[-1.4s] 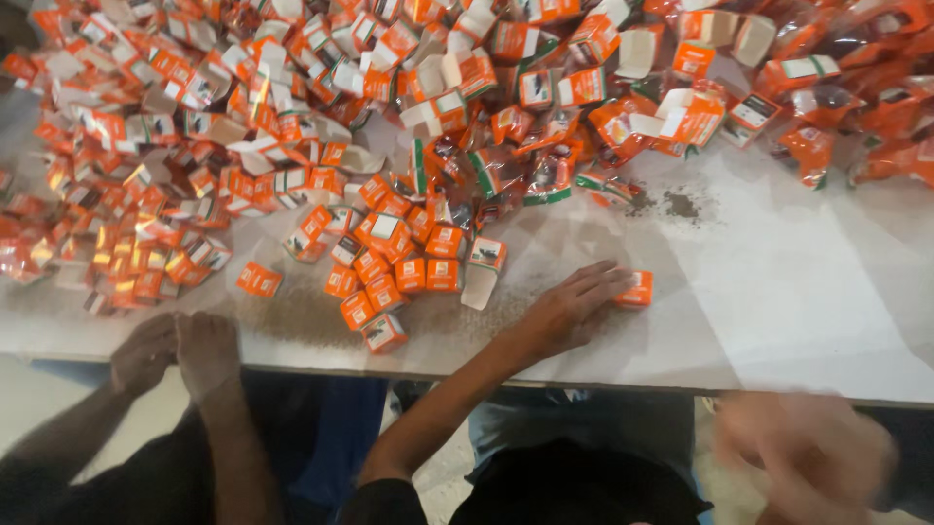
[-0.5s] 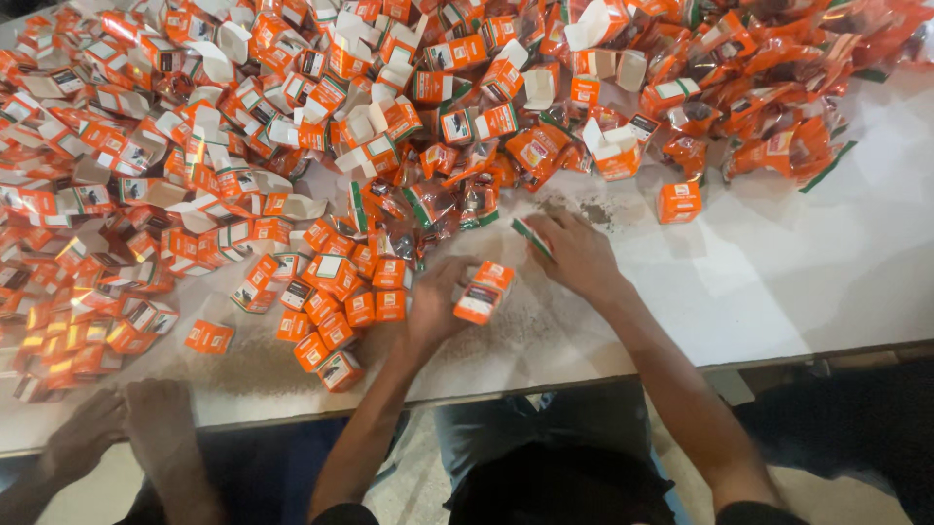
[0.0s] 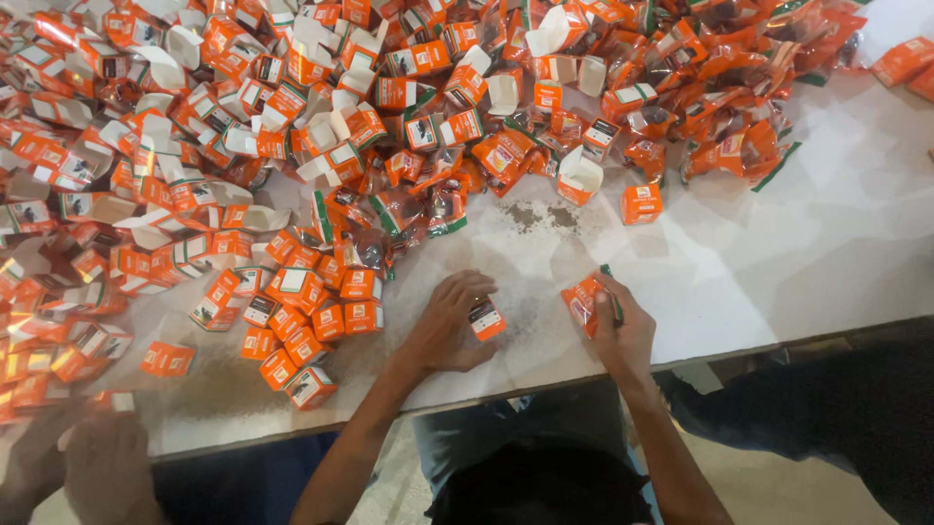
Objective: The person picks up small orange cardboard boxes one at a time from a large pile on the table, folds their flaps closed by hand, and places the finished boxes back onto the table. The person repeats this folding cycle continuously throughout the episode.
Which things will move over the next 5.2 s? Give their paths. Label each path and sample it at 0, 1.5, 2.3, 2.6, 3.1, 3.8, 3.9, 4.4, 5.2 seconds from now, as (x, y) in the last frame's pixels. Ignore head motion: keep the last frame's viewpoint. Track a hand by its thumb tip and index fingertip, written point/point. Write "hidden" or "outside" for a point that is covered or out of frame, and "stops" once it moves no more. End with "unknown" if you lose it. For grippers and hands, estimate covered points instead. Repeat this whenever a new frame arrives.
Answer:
small orange cardboard box: (483, 316) (515, 301) (512, 285) (511, 284) (513, 303) (512, 300) (513, 301) (514, 303) (663, 217)
small orange cardboard box: (579, 176) (579, 176) (579, 176) (579, 176) (579, 176) (579, 176) (579, 176) (579, 176) (457, 340)
orange and clear plastic packet: (590, 300) (517, 304) (512, 290) hidden hidden hidden hidden hidden hidden
left hand: (483, 340)/(484, 296) (531, 333)/(528, 286) (514, 313)/(499, 276) (510, 320)/(509, 287) (512, 323)/(506, 305) (503, 324)/(511, 304) (505, 322)/(508, 303) (503, 330)/(511, 315) (475, 340)/(459, 324)
right hand: (600, 295)/(597, 278) (524, 305)/(530, 299) (525, 318)/(538, 280) (517, 320)/(518, 289) (533, 320)/(541, 323) (527, 311)/(524, 297) (525, 313)/(523, 299) (525, 330)/(520, 316) (437, 228)/(427, 177)

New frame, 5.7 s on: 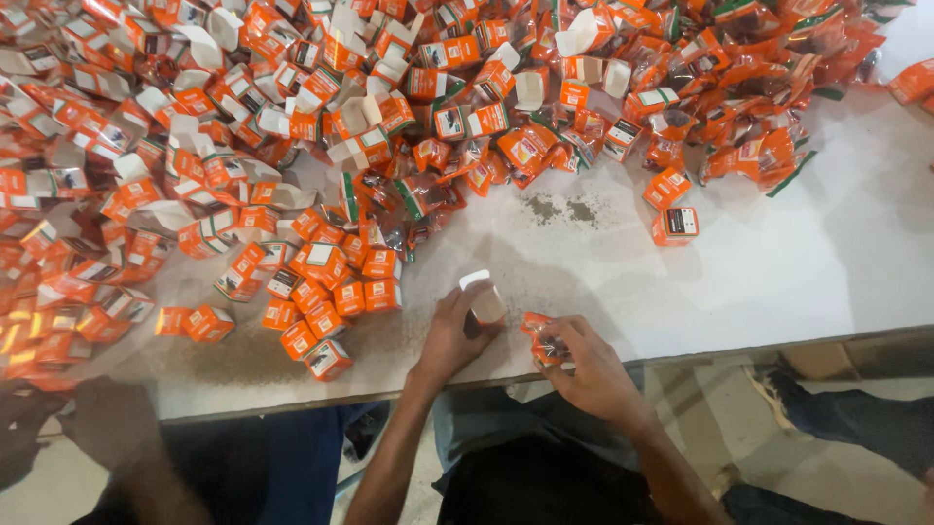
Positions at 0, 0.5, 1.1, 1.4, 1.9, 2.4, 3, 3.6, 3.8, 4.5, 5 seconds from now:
small orange cardboard box: (482, 302) (518, 247) (516, 237) (521, 251) (523, 251) (525, 249) (521, 254) (520, 264) stops
orange and clear plastic packet: (543, 338) (528, 237) (522, 247) (525, 266) hidden hidden hidden hidden hidden hidden hidden
left hand: (502, 328)/(488, 282) (538, 281)/(522, 208) (531, 291)/(522, 217) (538, 291)/(533, 227) (532, 290)/(516, 227) (522, 281)/(522, 243) (515, 282)/(522, 251) (513, 289)/(517, 268) (514, 287)/(519, 269) (523, 286)/(518, 274) (514, 294)/(519, 271)
right hand: (539, 359)/(540, 329) (531, 258)/(542, 232) (542, 273)/(522, 244) (536, 270)/(534, 262) (517, 298)/(525, 258) (534, 282)/(530, 247) (531, 289)/(525, 257) (536, 286)/(529, 261) (533, 286)/(524, 261) (534, 281)/(525, 269) (539, 294)/(527, 268)

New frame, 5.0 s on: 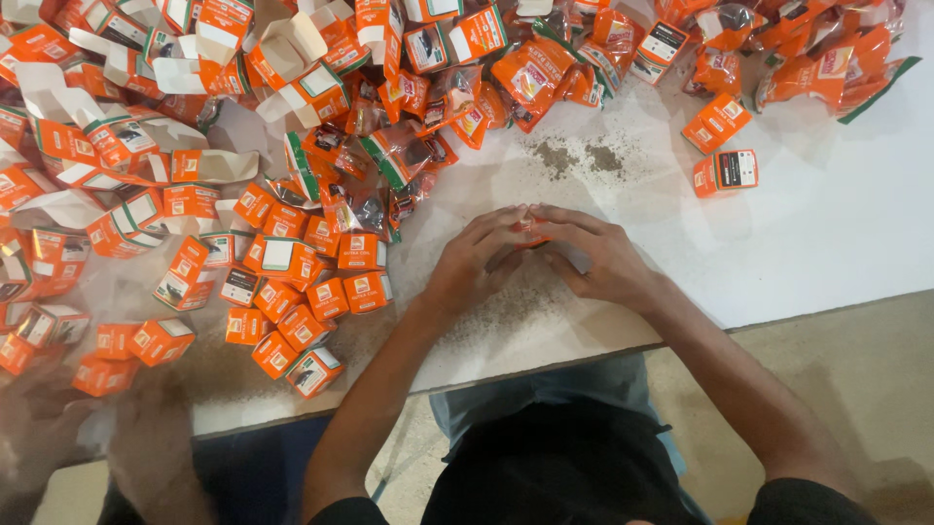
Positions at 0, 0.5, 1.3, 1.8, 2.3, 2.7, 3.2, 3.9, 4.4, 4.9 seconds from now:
small orange cardboard box: (527, 227) (526, 229) (680, 106) stops
small orange cardboard box: hidden hidden hidden hidden (287, 20) (368, 86) (392, 125) (535, 290) (537, 289) (544, 293)
orange and clear plastic packet: hidden hidden (453, 116) (597, 269) (512, 119) outside (473, 42) (635, 291) (552, 292) (546, 294)
left hand: (521, 257)/(527, 234) (522, 264)/(525, 244) (399, 89)/(394, 20) (393, 25)/outside outside (372, 77)/(350, 47) (393, 118)/(373, 97) (557, 323)/(515, 270) (554, 321)/(532, 272) (565, 316)/(541, 266)
right hand: (550, 256)/(536, 229) (550, 258)/(538, 240) (465, 126)/(449, 78) (582, 275)/(578, 241) unknown

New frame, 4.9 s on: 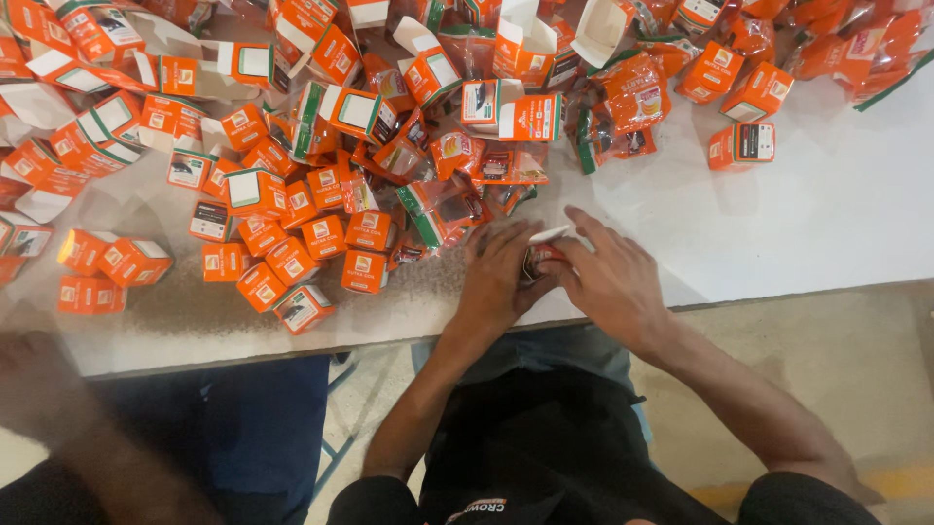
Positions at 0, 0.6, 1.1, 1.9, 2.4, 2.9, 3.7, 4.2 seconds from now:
left hand: (560, 283)/(542, 229) (534, 273)/(513, 232) (517, 272)/(527, 234) (516, 269)/(516, 251) (519, 276)/(525, 258) (525, 269)/(526, 258) (530, 293)/(529, 278) (525, 284)/(540, 268)
right hand: (550, 269)/(559, 245) (536, 292)/(551, 241) (541, 277)/(536, 238) (547, 263)/(556, 261) (540, 274)/(534, 245) (542, 275)/(538, 247) (552, 276)/(545, 259) (552, 281)/(560, 267)

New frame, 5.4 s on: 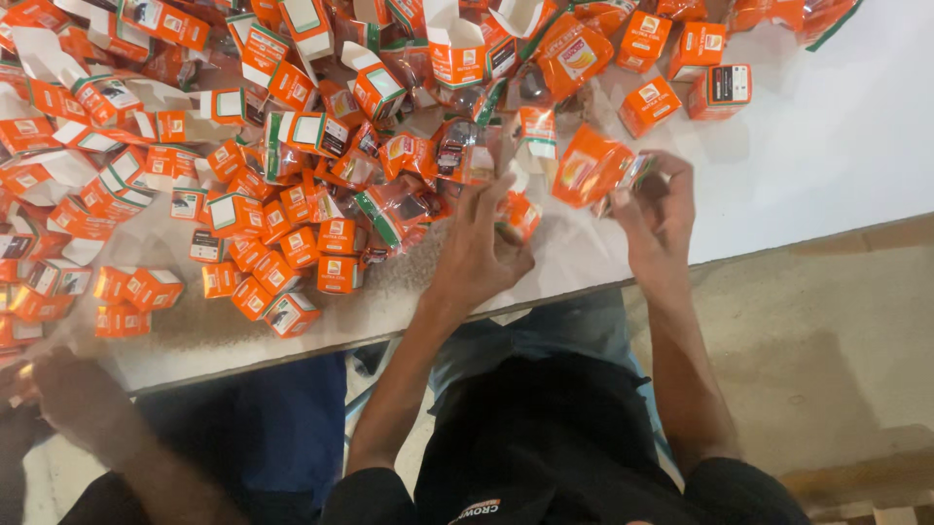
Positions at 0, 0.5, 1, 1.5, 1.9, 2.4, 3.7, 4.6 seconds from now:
small orange cardboard box: (515, 213) (494, 246) (505, 255) (506, 254) (505, 246) (502, 242) (495, 251) (594, 169)
orange and clear plastic packet: (598, 171) (547, 224) (501, 249) (497, 251) (493, 246) (492, 243) hidden hidden
left hand: (523, 248)/(508, 192) (512, 272)/(480, 214) (524, 280)/(496, 233) (529, 281)/(495, 224) (526, 271)/(489, 214) (510, 267)/(482, 227) (497, 280)/(489, 259) (478, 270)/(476, 249)
right hand: (610, 195)/(639, 154) (568, 261)/(591, 214) (529, 268)/(533, 246) (520, 248)/(524, 232) (514, 292)/(520, 234) (517, 281)/(527, 226) (513, 268)/(508, 253) (585, 209)/(583, 180)

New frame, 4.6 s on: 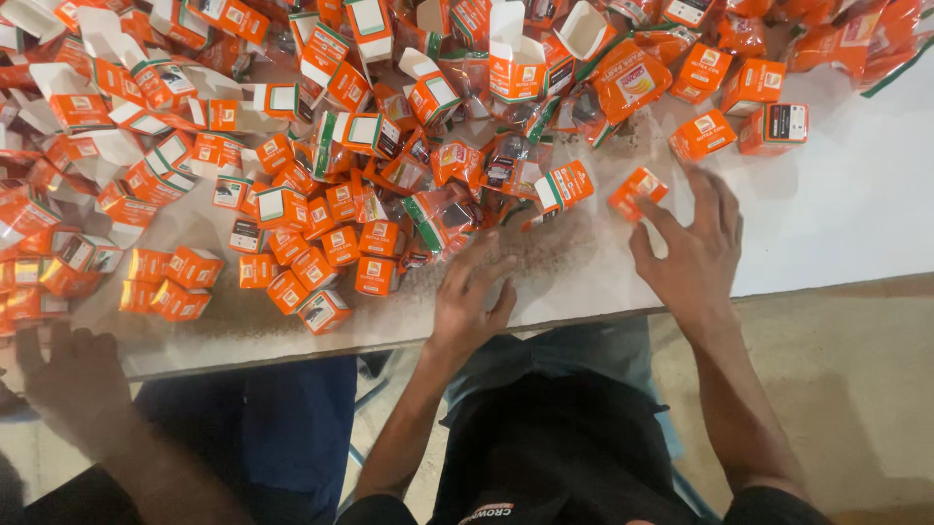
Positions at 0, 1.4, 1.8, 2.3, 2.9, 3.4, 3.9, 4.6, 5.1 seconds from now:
small orange cardboard box: (638, 194) (648, 154) stops
small orange cardboard box: (562, 188) (547, 254) (563, 264) (567, 277) (564, 264) (552, 270) (548, 268) (548, 260) (547, 260)
orange and clear plastic packet: hidden (653, 240) (593, 269) (590, 267) (579, 267) (556, 270) (547, 264) hidden hidden
left hand: (510, 284)/(513, 262) (555, 286)/(529, 227) (566, 296)/(554, 243) (574, 310)/(563, 249) (579, 288)/(557, 243) (571, 295)/(545, 247) (557, 299)/(537, 243) (548, 287)/(530, 250) (529, 290)/(538, 253)
right hand: (624, 232)/(626, 204) (666, 232)/(679, 214) (584, 276)/(592, 253) (611, 290)/(592, 252) (593, 290)/(577, 257) (556, 285)/(566, 257) (529, 316)/(551, 255) (548, 300)/(556, 244) (548, 293)/(544, 260)

